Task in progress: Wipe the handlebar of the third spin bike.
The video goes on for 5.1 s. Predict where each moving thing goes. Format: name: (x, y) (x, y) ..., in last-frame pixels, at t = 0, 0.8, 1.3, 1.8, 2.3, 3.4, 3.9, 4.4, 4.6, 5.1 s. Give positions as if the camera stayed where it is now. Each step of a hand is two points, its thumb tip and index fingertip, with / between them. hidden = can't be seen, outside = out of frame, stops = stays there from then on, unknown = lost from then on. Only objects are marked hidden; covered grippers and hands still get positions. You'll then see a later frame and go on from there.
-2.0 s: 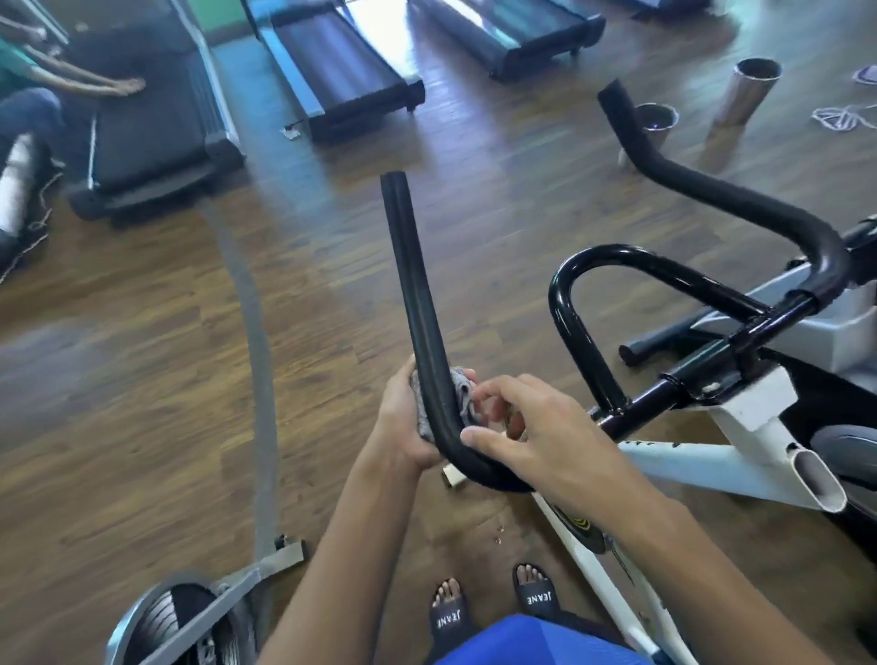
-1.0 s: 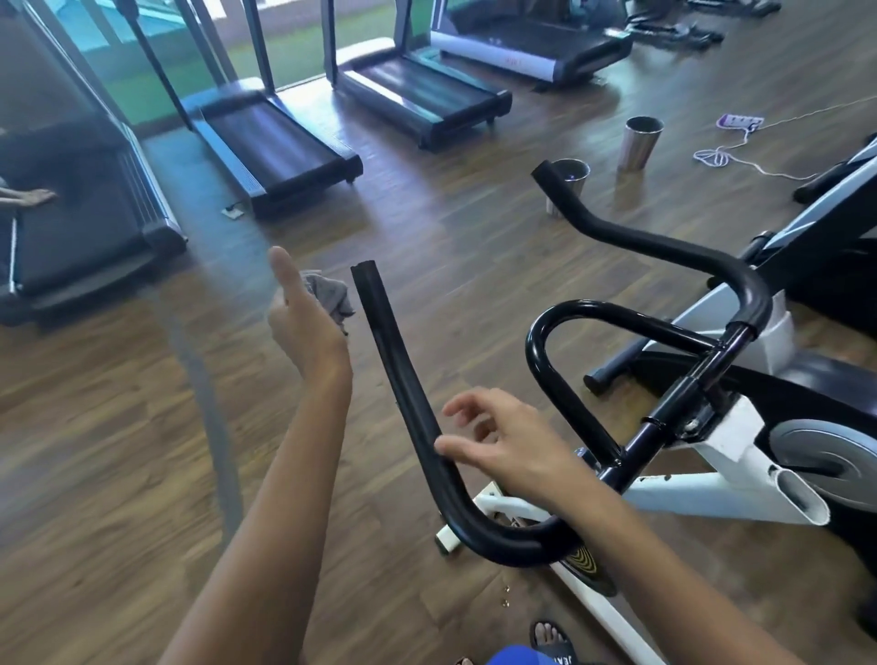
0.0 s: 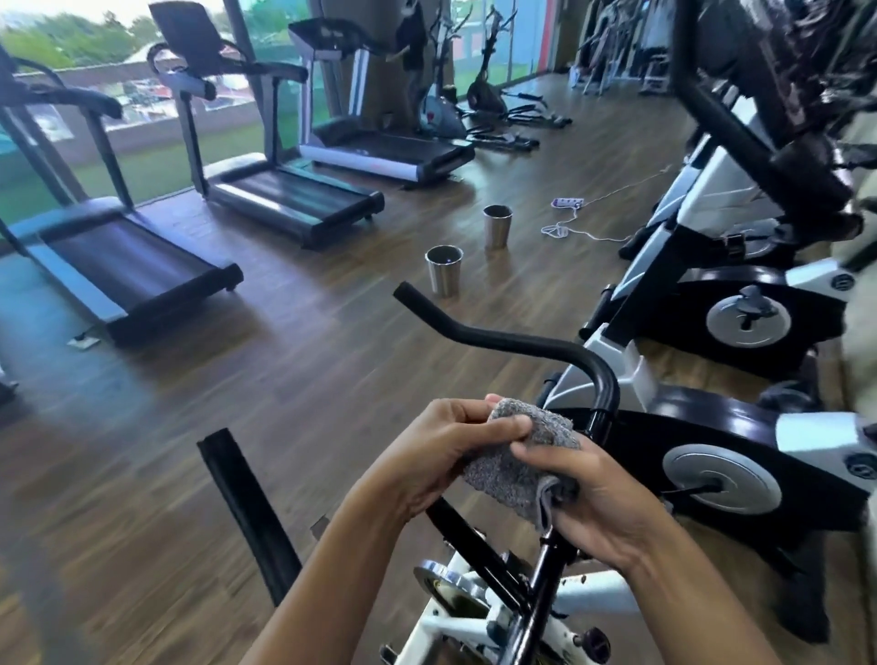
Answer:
gray cleaning cloth: (523, 459) (486, 621) (517, 587) (514, 613) (514, 613) (540, 431) (495, 410) (556, 413) (540, 406) (516, 430)
left hand: (527, 427)/(535, 434) (451, 443)/(458, 406) (438, 436)/(455, 405) (438, 439)/(456, 409) (436, 436)/(455, 416) (427, 429)/(445, 432) (423, 439)/(449, 433) (415, 430)/(436, 428) (416, 390)/(429, 387) (506, 446)/(503, 439)
right hand: (508, 456)/(483, 415) (443, 622)/(528, 558) (487, 581)/(531, 536) (483, 608)/(515, 570) (480, 619)/(516, 568) (534, 403)/(538, 417) (477, 400)/(494, 403) (545, 390)/(558, 398) (578, 374)/(556, 384) (551, 412)/(508, 404)

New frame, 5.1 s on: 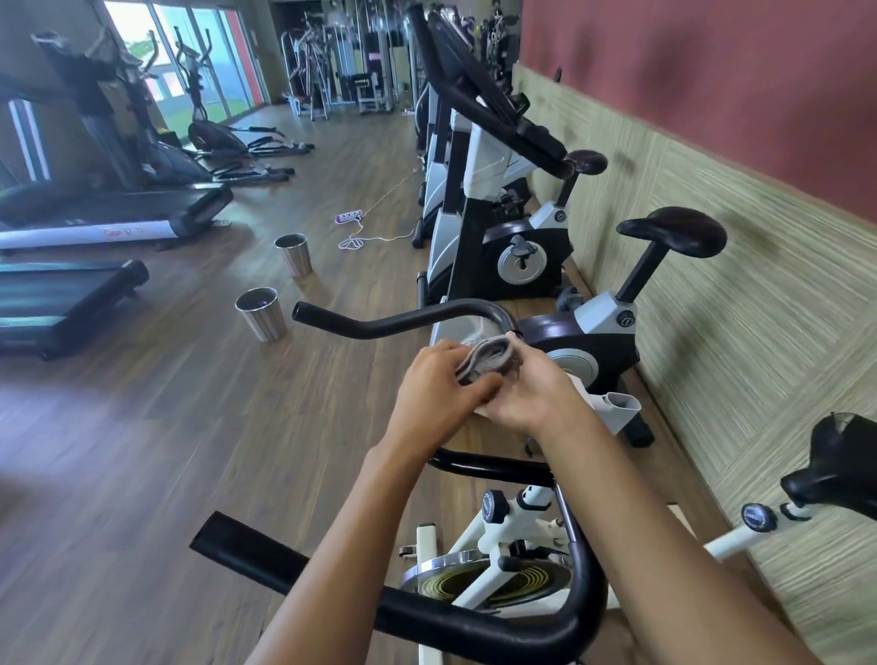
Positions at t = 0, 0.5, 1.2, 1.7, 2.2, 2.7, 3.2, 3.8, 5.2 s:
gray cleaning cloth: (488, 359) (448, 377) (464, 375) (454, 357) (454, 298) (491, 375) (488, 360) (426, 456) (510, 381)
left hand: (495, 367)/(486, 368) (428, 359)/(428, 370) (445, 329)/(450, 370) (448, 355)/(464, 346) (470, 292)/(475, 300) (532, 322)/(511, 351) (533, 325)/(497, 370) (417, 408)/(435, 444) (527, 377)/(517, 380)
right hand: (501, 335)/(465, 349) (469, 372)/(463, 369) (461, 322)/(438, 352) (453, 354)/(456, 342) (518, 312)/(523, 311) (569, 341)/(563, 376) (565, 345)/(560, 382) (568, 348)/(565, 388) (581, 356)/(568, 370)

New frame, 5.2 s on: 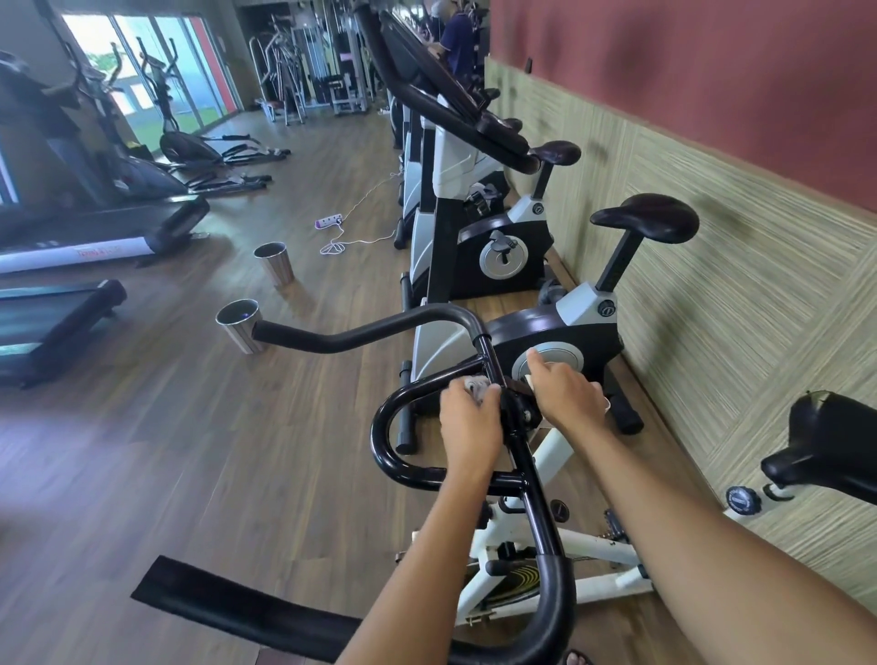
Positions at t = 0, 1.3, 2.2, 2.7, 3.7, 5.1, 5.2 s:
gray cleaning cloth: (476, 389) (492, 324) (503, 347) (501, 323) (525, 312) (290, 334) (291, 335)
left hand: (492, 384)/(483, 387) (496, 331)/(501, 322) (507, 347)/(507, 336) (515, 310)/(506, 282) (464, 271)/(476, 291) (378, 388)/(392, 401) (379, 388)/(391, 399)
right hand: (547, 357)/(537, 372) (543, 351)/(543, 380) (533, 352)/(526, 375) (494, 280)/(484, 305) (520, 285)/(512, 295) (292, 348)/(268, 321) (284, 346)/(255, 316)

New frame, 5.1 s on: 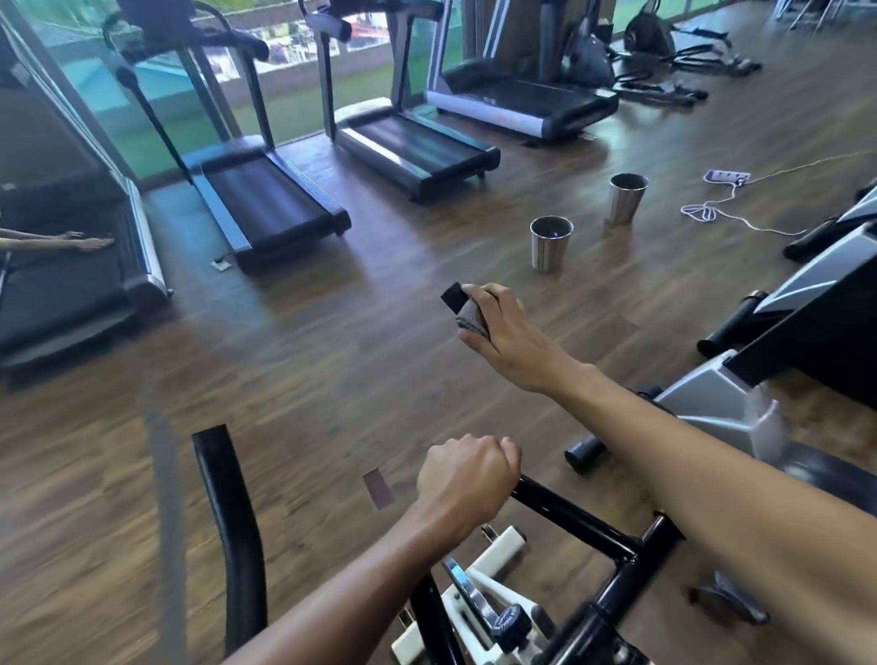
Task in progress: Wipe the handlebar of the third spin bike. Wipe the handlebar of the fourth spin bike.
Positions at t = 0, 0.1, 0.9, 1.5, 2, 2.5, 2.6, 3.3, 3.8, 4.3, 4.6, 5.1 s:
gray cleaning cloth: (474, 317) (471, 319) (527, 359) (683, 474) (635, 515) (400, 509) (308, 504) outside outside outside hidden outside
left hand: (495, 443)/(492, 469) (496, 443)/(487, 470) (491, 449)/(491, 468) (486, 457)/(492, 473) (559, 481)/(560, 451) (367, 534)/(393, 470) (287, 483)/(289, 506) outside outside outside unknown
right hand: (460, 333)/(470, 289) (450, 328)/(461, 277) (517, 374)/(535, 333) (663, 469)/(710, 480) (683, 449)/(644, 446) (436, 429)/(358, 448) (368, 426)/(291, 452) outside outside outside unknown

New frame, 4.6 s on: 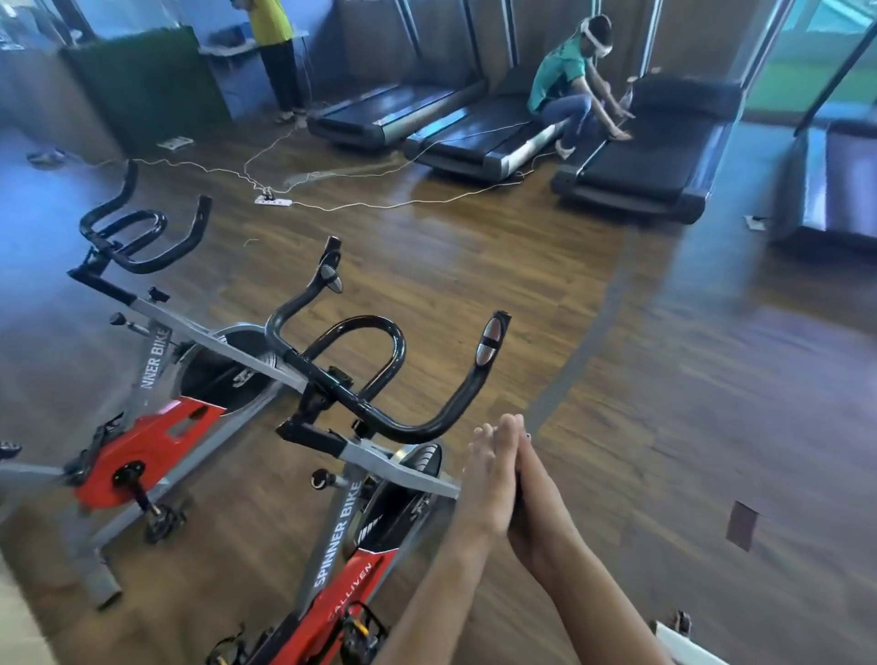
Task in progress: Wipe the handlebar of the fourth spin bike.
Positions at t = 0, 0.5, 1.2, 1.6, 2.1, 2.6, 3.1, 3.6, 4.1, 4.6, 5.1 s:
gray cleaning cloth: (519, 473) (508, 453) (526, 381) (516, 316) (514, 327) (484, 321) (456, 390) (419, 427) (428, 432) (428, 428) (492, 341)
left hand: (517, 409)/(521, 431) (496, 400)/(509, 420) (470, 328)/(480, 326) (488, 323)/(502, 319) (493, 324)/(504, 313) (485, 294)/(500, 323) (482, 294)/(498, 327) (492, 326)/(504, 331) (491, 335)/(502, 330) (492, 335)/(502, 328) (484, 312)/(502, 333)
right hand: (501, 415)/(475, 425) (491, 434)/(480, 427) (519, 357)/(518, 361) (513, 300)/(503, 309) (513, 312)/(505, 318) (466, 321)/(498, 300) (444, 389)/(470, 362) (410, 440)/(417, 400) (426, 434)/(424, 403) (425, 428)/(422, 407) (488, 338)/(497, 319)

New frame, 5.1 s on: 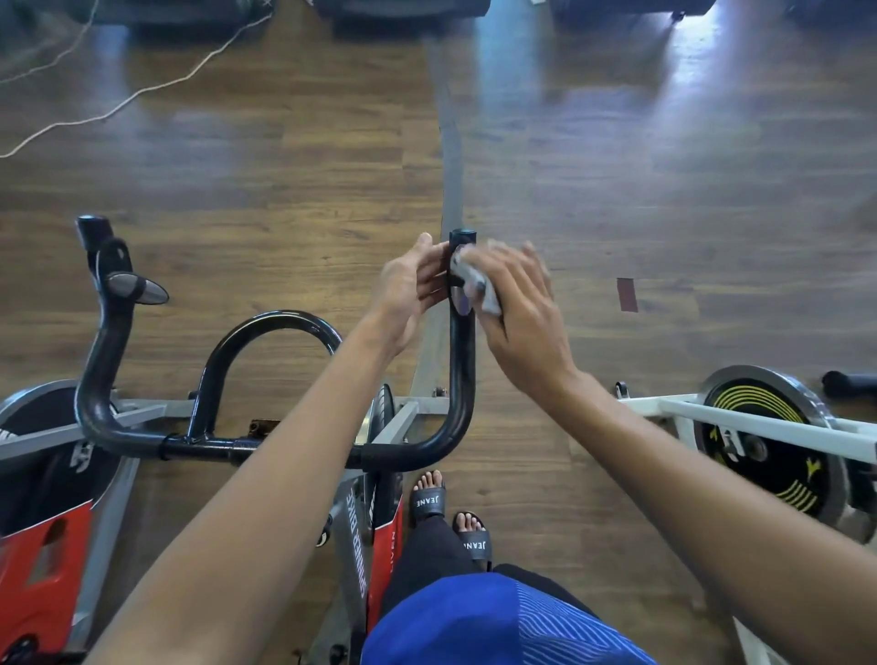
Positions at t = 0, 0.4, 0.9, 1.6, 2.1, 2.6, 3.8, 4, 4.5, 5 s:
gray cleaning cloth: (477, 280) (471, 292) (456, 244) (459, 383) (445, 432) (413, 456) (547, 407) (579, 394) (504, 243) (477, 267)
left hand: (428, 239)/(462, 255) (408, 221)/(457, 253) (412, 222)/(460, 260) (424, 231)/(456, 255) (197, 438)/(185, 418) (237, 452)/(192, 442) (530, 395)/(524, 381) (543, 373)/(552, 367) (446, 239)/(465, 254) (451, 243)/(466, 273)
right hand: (471, 279)/(464, 245) (457, 328)/(441, 285) (466, 258)/(449, 210) (449, 403)/(428, 362) (415, 488)/(418, 412) (397, 498)/(391, 427) (546, 402)/(517, 401) (573, 390)/(546, 383) (502, 257)/(507, 220) (485, 272)/(482, 250)

